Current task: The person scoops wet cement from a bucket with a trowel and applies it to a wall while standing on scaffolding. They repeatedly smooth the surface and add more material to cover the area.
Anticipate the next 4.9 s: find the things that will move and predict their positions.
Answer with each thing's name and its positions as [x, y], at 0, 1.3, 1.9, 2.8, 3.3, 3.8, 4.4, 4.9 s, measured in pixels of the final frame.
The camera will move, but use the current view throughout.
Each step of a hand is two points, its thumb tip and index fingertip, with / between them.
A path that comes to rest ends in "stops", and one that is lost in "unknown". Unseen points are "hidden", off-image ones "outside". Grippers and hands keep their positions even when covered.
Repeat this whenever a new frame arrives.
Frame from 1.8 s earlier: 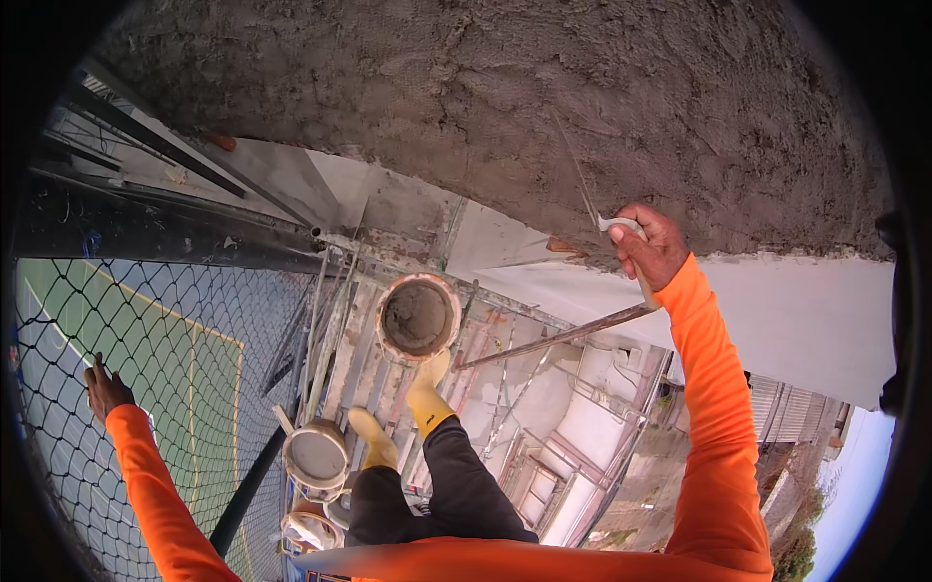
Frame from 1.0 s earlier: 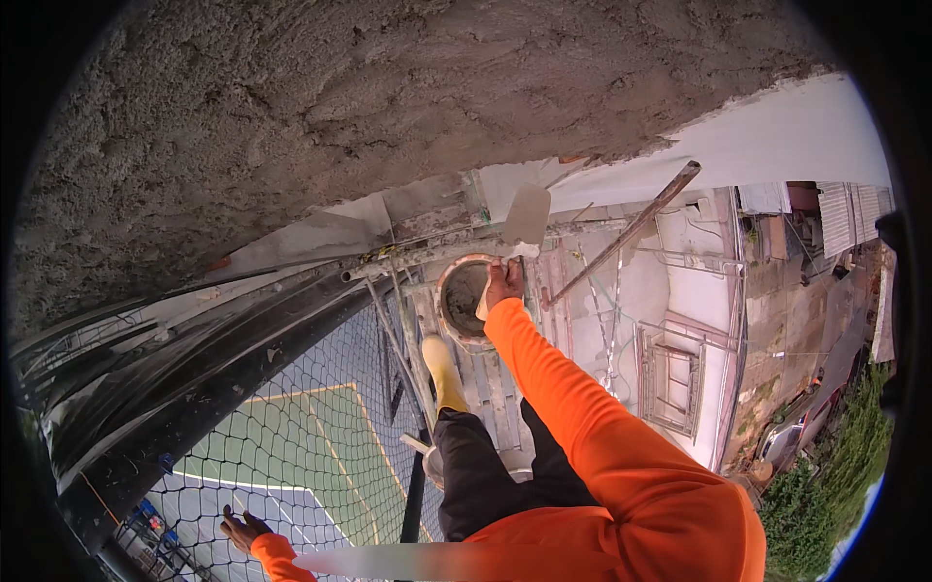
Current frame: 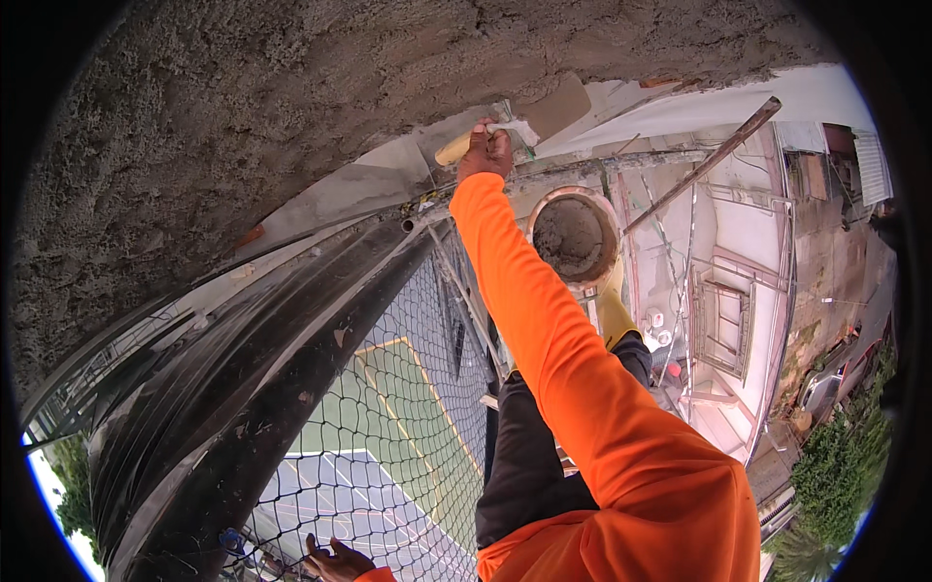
steel trowel with wooden handle: [539, 119] [636, 150] [570, 223] [588, 261] [758, 249] [511, 236] [580, 226] [569, 249]
left hand: [332, 543]/[307, 538] [331, 529]/[305, 525] [304, 557]/[282, 554] [305, 546]/[282, 543] [315, 528]/[292, 522] [322, 525]/[289, 525] [315, 547]/[289, 551] [313, 550]/[286, 553]
right hand: [478, 124]/[481, 123] [700, 199]/[696, 186] [582, 246]/[586, 234] [611, 287]/[613, 279] [717, 284]/[713, 277] [491, 401]/[516, 349] [589, 245]/[594, 244] [583, 273]/[585, 262]

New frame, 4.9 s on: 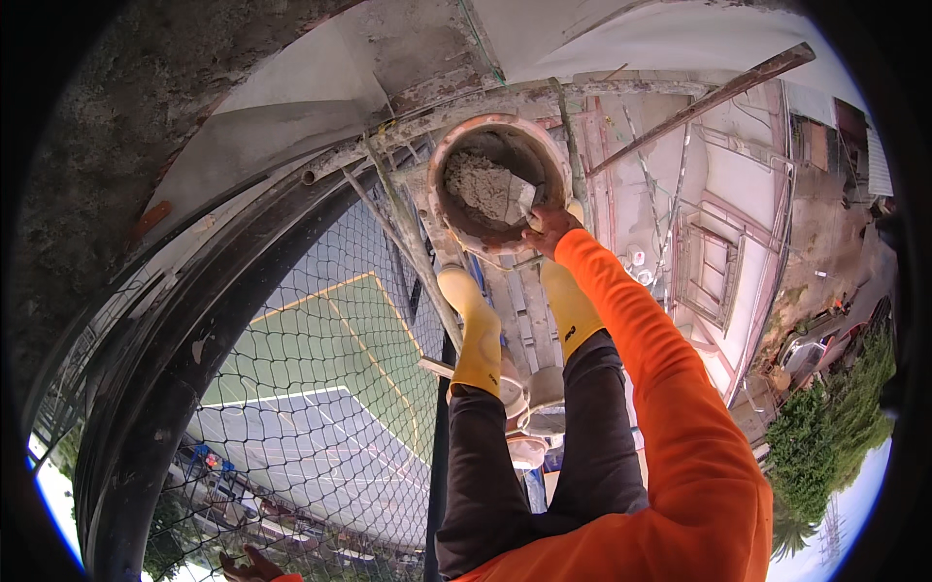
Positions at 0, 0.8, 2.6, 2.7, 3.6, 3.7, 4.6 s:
steel trowel with wooden handle: [505, 196] [643, 351] [539, 213] [539, 211] hidden hidden [497, 174]
left hand: [241, 547]/[219, 551] [255, 515]/[227, 522] [230, 540]/[215, 543] [231, 536]/[216, 539] [241, 518]/[222, 518] [242, 516]/[221, 520] [529, 282]/[503, 278]
right hand: [524, 229]/[529, 212] [711, 388]/[719, 348] [565, 234]/[572, 212] [573, 235]/[582, 213] unknown

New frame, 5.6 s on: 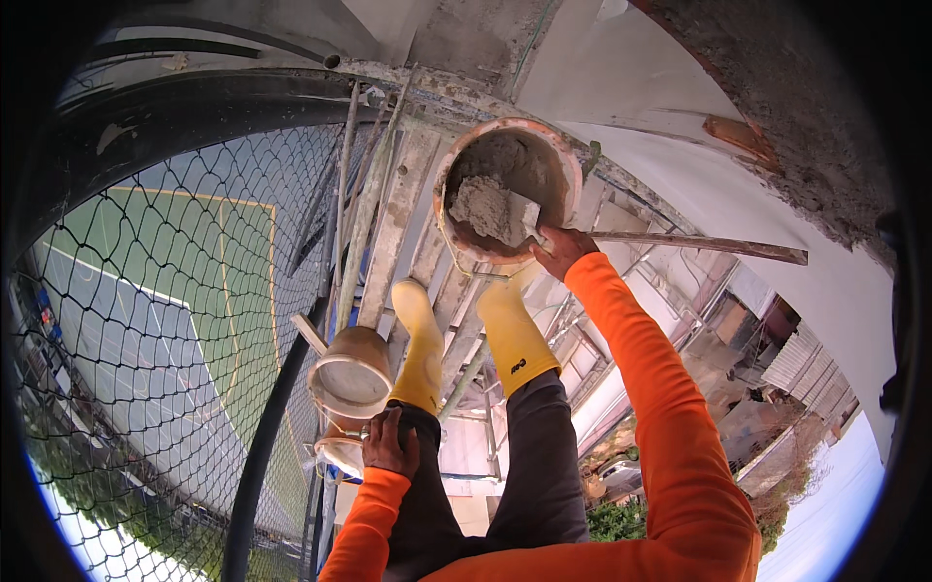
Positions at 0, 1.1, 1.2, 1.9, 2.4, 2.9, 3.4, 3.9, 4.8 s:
steel trowel with wooden handle: [511, 218] hidden hidden [585, 295] outside hidden hidden [277, 363] [546, 164]
left hand: [411, 433]/[395, 409] [355, 470]/[335, 453] [358, 469]/[338, 452] [471, 384]/[459, 367] [369, 452]/[355, 440] [401, 441]/[390, 425] [381, 438]/[365, 422] [362, 459]/[350, 449] [470, 254]/[439, 242]

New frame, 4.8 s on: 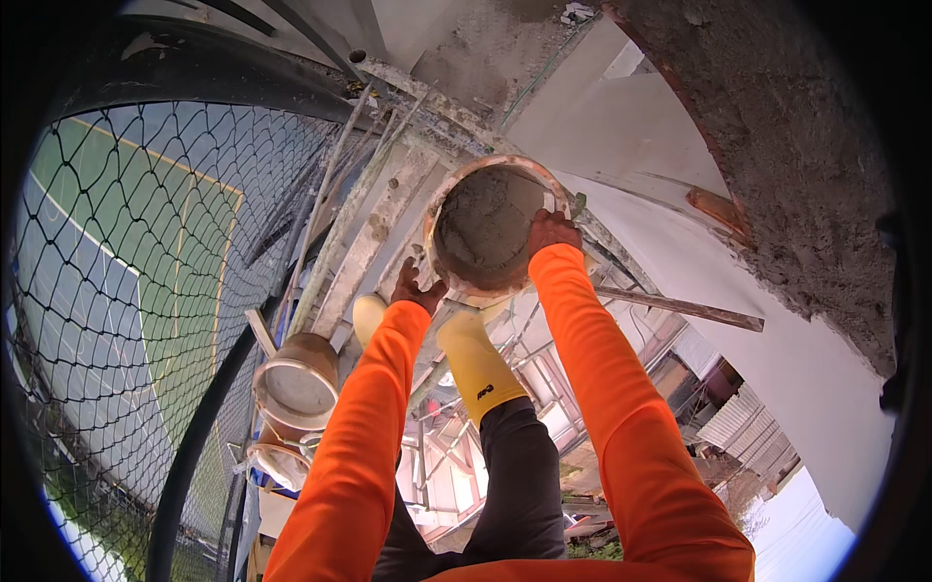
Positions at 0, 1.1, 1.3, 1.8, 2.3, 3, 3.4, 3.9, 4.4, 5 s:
steel trowel with wooden handle: [536, 207] [457, 238] [479, 129] [502, 230] [463, 209] [493, 224] [493, 247] [598, 21] [703, 21] [552, 237]
right hand: [537, 231]/[544, 224] [534, 278]/[549, 261] [533, 124]/[541, 150] [533, 263]/[548, 250] [478, 228]/[488, 222] [517, 254]/[534, 244] [555, 280]/[565, 284] [642, 71]/[652, 74] [733, 80]/[739, 82] [617, 272]/[634, 253]

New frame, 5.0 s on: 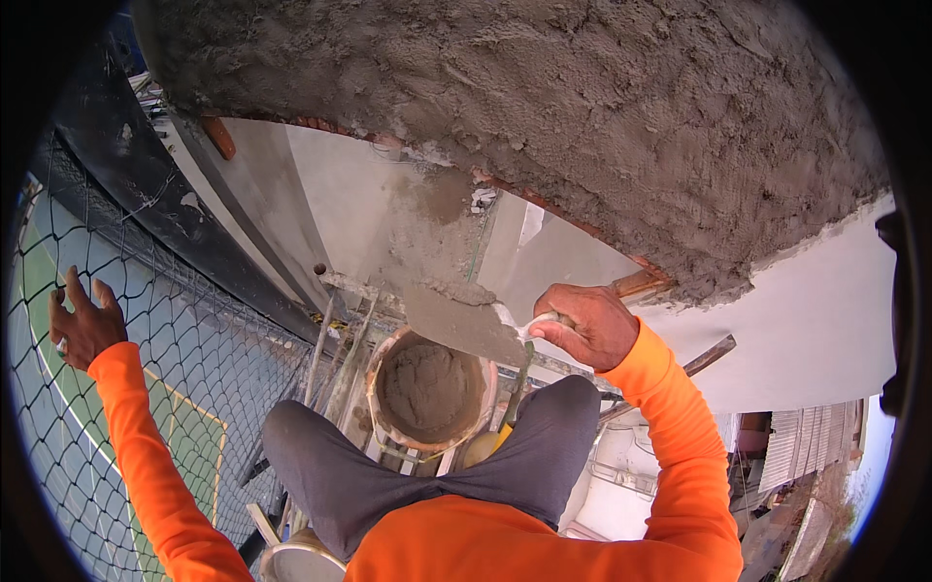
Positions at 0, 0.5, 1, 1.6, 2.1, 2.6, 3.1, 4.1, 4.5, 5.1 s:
steel trowel with wooden handle: [484, 327] [496, 329] [439, 388] [445, 383] [459, 354] [388, 146] [462, 370] [449, 381] [453, 371] [354, 389]
right hand: [537, 327]/[546, 313] [526, 356]/[533, 363] [454, 400]/[461, 401] [474, 397]/[484, 388] [488, 365]/[504, 358] [433, 148]/[443, 171] [491, 369]/[500, 359] [477, 393]/[487, 386] [479, 387]/[488, 379] [417, 363]/[433, 366]

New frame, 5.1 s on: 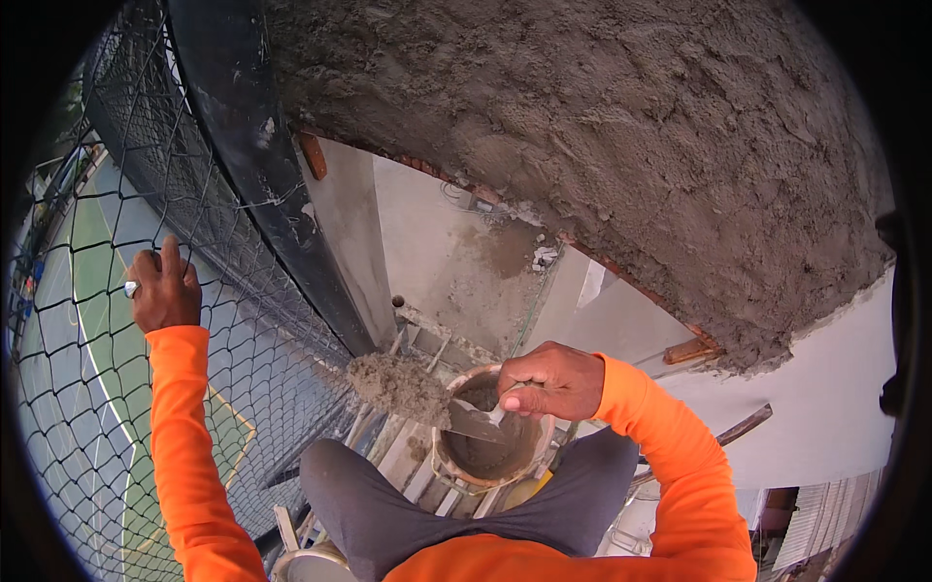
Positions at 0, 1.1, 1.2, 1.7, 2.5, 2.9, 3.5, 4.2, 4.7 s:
steel trowel with wooden handle: [449, 410] [486, 436] [484, 427] [516, 431] [679, 98] [502, 195] [574, 143] [443, 211] [549, 294]
left hand: [172, 263]/[172, 242] [165, 251]/[164, 224] [164, 251]/[162, 223] [171, 261]/[171, 237] stops
right hand: [514, 394]/[521, 400] [505, 443]/[506, 438] [501, 446]/[503, 439] [546, 443]/[550, 428] [677, 135]/[671, 148] [538, 214]/[549, 208] [609, 156]/[623, 151] [538, 234]/[545, 221] [578, 338]/[585, 332]

